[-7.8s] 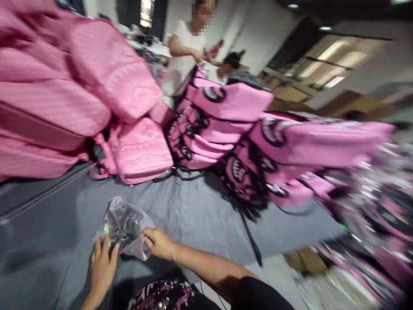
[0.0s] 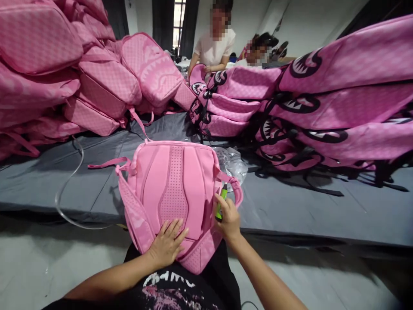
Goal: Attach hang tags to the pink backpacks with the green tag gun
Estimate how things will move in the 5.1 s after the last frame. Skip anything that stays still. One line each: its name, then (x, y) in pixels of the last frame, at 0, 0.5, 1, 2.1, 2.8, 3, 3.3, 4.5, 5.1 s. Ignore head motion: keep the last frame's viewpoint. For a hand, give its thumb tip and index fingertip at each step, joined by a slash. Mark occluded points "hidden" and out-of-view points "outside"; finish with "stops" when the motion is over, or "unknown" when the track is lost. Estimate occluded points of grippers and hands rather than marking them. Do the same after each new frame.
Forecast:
light pink shark-mouth backpack: (174, 202) (173, 204) (176, 193) (178, 186) (171, 184) (171, 184) (170, 184) (173, 178) (171, 179)
green pen-shaped tag tool: (221, 202) (210, 192) (211, 194) (226, 192) (219, 190) (219, 190) (219, 192) (221, 191) (218, 192)
left hand: (181, 246)/(186, 230) (205, 173)/(199, 172) (199, 172)/(194, 165) (197, 186)/(193, 185) (198, 187)/(193, 189) (199, 188)/(193, 188) (198, 187)/(193, 188) (195, 186)/(196, 187) (195, 185)/(196, 187)
right hand: (215, 208)/(212, 194) (203, 193)/(209, 182) (203, 193)/(209, 183) (215, 186)/(214, 188) (208, 186)/(207, 189) (207, 187)/(207, 188) stops

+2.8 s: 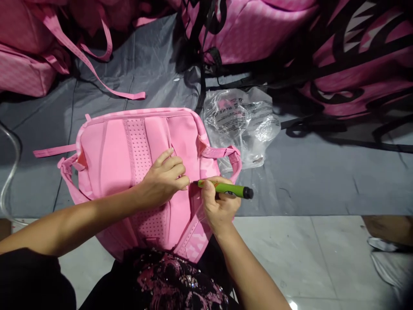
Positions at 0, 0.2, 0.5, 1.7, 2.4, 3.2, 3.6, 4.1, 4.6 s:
light pink shark-mouth backpack: (142, 183) (143, 181) (141, 180) (142, 174) (140, 175) (102, 225) (166, 271) (184, 240) (184, 230)
green pen-shaped tag tool: (224, 189) (223, 188) (224, 192) (227, 191) (220, 194) (227, 243) (231, 277) (202, 255) (221, 240)
left hand: (187, 180)/(180, 183) (188, 181)/(180, 182) (188, 180)/(180, 181) (183, 180)/(183, 182) (182, 180)/(184, 182) (175, 251)/(161, 220) (179, 267)/(177, 254) (179, 185)/(205, 147) (185, 176)/(211, 145)

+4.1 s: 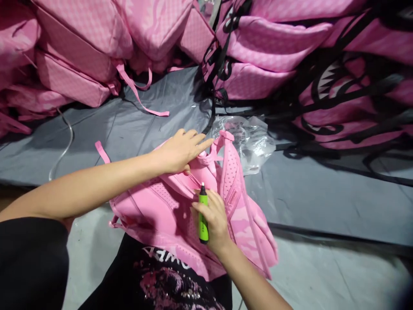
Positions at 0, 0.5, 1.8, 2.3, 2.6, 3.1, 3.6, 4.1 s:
light pink shark-mouth backpack: (190, 207) (191, 199) (192, 200) (190, 198) (189, 198) (191, 195) (186, 193) (185, 192)
green pen-shaped tag tool: (203, 214) (218, 202) (212, 162) (212, 162) (218, 163) (210, 175) (205, 179) (207, 181)
left hand: (190, 171)/(212, 143) (196, 166)/(217, 143) (191, 164)/(207, 143) (194, 168)/(215, 140) (196, 163)/(213, 140) (196, 159)/(209, 142) (195, 161)/(208, 144) (195, 157)/(207, 143)
right hand: (198, 208)/(194, 206) (202, 201)/(212, 179) (200, 173)/(209, 148) (203, 173)/(208, 149) (206, 171)/(216, 148) (204, 177)/(197, 176) (202, 177)/(195, 179) (200, 181)/(194, 178)

